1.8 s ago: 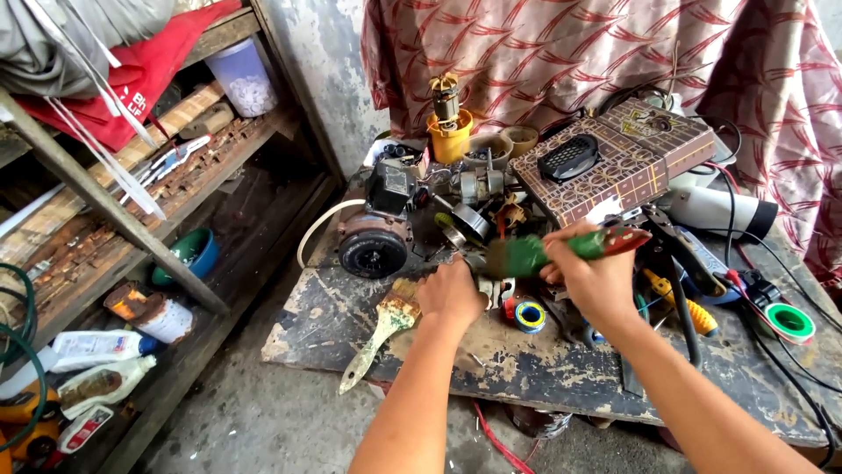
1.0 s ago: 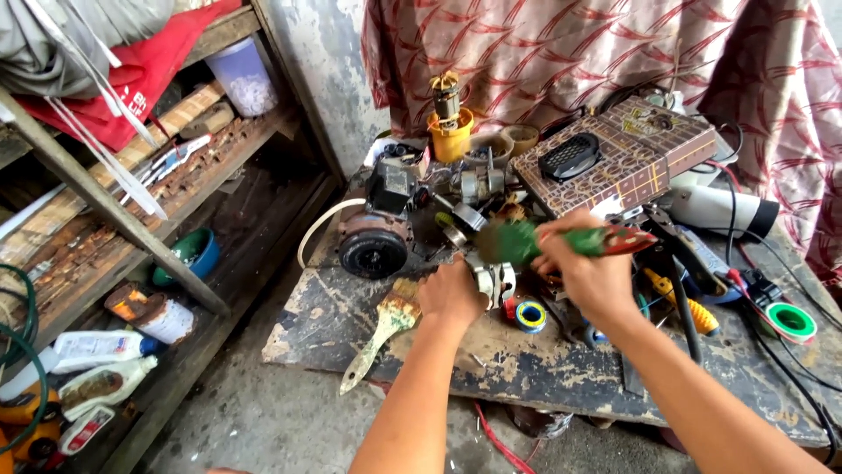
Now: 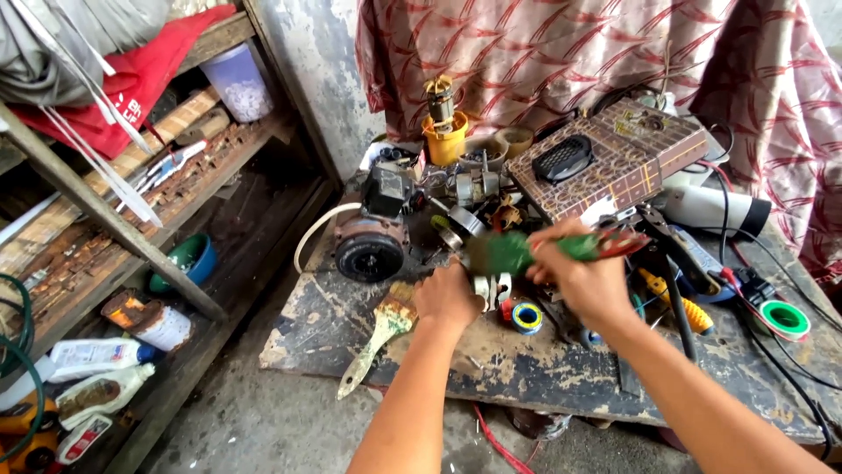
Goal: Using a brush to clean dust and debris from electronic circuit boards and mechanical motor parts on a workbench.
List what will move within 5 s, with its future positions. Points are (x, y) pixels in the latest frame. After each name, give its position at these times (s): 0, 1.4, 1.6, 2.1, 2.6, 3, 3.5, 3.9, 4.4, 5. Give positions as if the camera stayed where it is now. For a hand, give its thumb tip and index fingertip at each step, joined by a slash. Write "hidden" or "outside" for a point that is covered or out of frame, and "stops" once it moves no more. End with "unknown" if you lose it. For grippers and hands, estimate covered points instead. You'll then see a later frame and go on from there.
green paintbrush with red-tipped handle: (553, 249) (545, 266) (565, 227) (549, 244) (551, 255) (551, 259) (563, 242) (552, 255) (565, 248) (567, 250)
round silver fan motor with shaft: (488, 284) (486, 288) (487, 279) (488, 281) (487, 284) (485, 291) (485, 279) (487, 284) (484, 272) (476, 254)
left hand: (473, 300)/(452, 266) (474, 304)/(451, 267) (476, 302)/(455, 267) (477, 300)/(455, 268) (475, 300)/(454, 268) (473, 294)/(453, 268) (479, 296)/(455, 269) (476, 295)/(458, 273) (485, 265)/(467, 254) (483, 231)/(472, 234)
right hand: (541, 249)/(532, 244) (529, 264)/(525, 256) (551, 222)/(544, 218) (539, 244)/(529, 239) (531, 252)/(524, 245) (537, 259)/(531, 253) (546, 238)/(538, 229) (537, 253)/(528, 251) (551, 246)/(542, 237) (556, 249)/(554, 245)

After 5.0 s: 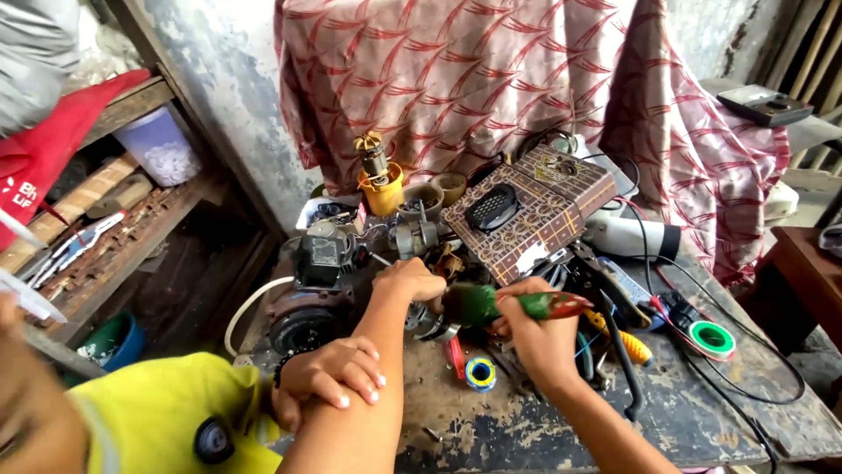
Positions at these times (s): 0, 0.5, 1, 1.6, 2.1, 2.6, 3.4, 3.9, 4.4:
green paintbrush with red-tipped handle: (513, 305) (521, 299) (522, 302) (534, 291) (551, 283) (569, 277) (600, 279) stops
round silver fan motor with shaft: (426, 315) (442, 314) (442, 314) (446, 310) (455, 301) (465, 286) (478, 288) (483, 287) (486, 289)
left hand: (430, 290)/(420, 293) (444, 289)/(432, 288) (450, 294)/(440, 295) (452, 295)/(431, 296) (464, 270)/(448, 283) (479, 269)/(458, 259) (489, 266)/(465, 259) (492, 253)/(467, 255) (501, 233)/(467, 248)
right hand: (502, 305)/(500, 302) (509, 291)/(505, 296) (511, 294)/(513, 295) (535, 290)/(529, 288) (545, 278)/(544, 277) (570, 269)/(560, 268) (600, 278)/(591, 272) (604, 280)/(595, 282) (609, 279)/(604, 277)

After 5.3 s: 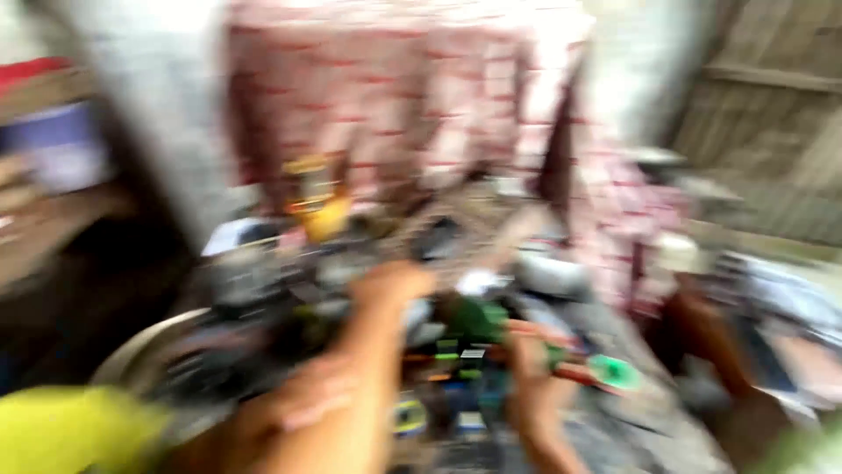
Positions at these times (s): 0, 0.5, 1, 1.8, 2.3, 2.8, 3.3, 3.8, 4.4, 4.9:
green paintbrush with red-tipped handle: (520, 340) (531, 331) (543, 335) (522, 330) (504, 353) (514, 345) (498, 346) (535, 358) (510, 364) (517, 368)
round silver fan motor with shaft: (416, 320) (429, 321) (436, 322) (424, 326) (423, 324) (408, 333) (391, 342) stops
left hand: (441, 281)/(419, 280) (447, 278)/(408, 270) (441, 278)/(415, 284) (442, 274)/(407, 288) (423, 286)/(409, 303) (455, 298)/(440, 300) (461, 291)/(469, 292) (473, 309)/(455, 294) (443, 323)/(438, 299) (449, 332)/(452, 322)
right hand: (512, 337)/(498, 335) (542, 326)/(532, 325) (547, 335)/(538, 332) (531, 327)/(520, 319) (507, 350)/(501, 351) (521, 341)/(513, 335) (489, 337)/(488, 341) (526, 350)/(521, 344) (510, 352)/(503, 350) (521, 357)/(510, 355)

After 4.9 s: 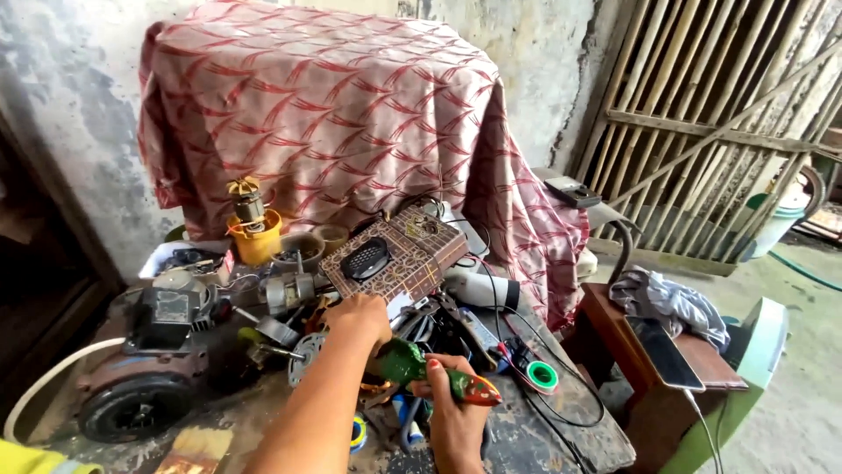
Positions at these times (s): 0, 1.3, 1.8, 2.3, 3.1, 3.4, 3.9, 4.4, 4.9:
green paintbrush with red-tipped handle: (432, 373) (438, 354) (403, 368) (426, 375) (430, 387) (486, 339) (450, 243) (418, 221) (418, 229)
left hand: (369, 346)/(372, 336) (377, 322)/(376, 324) (437, 333)/(438, 322) (362, 348)/(343, 288) (409, 330)/(392, 291) (409, 287)/(401, 292) (391, 286)/(398, 292) (386, 285)/(390, 287) (386, 286)/(390, 289)
right hand: (434, 362)/(425, 361) (438, 347)/(429, 346) (428, 362)/(427, 362) (441, 363)/(440, 377) (431, 371)/(427, 388) (498, 330)/(493, 340) (449, 229)/(449, 235) (411, 218)/(415, 233) (414, 225)/(415, 236)

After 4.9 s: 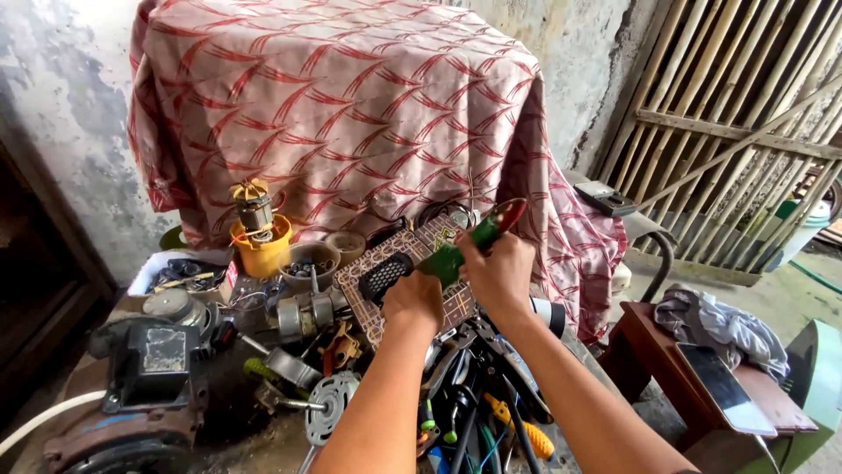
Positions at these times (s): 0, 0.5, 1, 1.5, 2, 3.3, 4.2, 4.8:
green paintbrush with red-tipped handle: (467, 248) (471, 248) (491, 235) (487, 255) (485, 257) (479, 264) (495, 256) (497, 285)
left hand: (422, 310)/(425, 313) (421, 312)/(422, 315) (509, 250)/(471, 225) (399, 359)/(399, 311) (383, 355)/(395, 307) (424, 311)/(424, 309) (422, 324)/(425, 321) (421, 320)/(419, 317)
right hand: (462, 243)/(463, 256) (468, 242)/(465, 253) (486, 251)/(485, 261) (487, 247)/(488, 253) (484, 250)/(482, 251) (476, 259)/(473, 273) (494, 250)/(485, 260) (509, 275)/(500, 304)

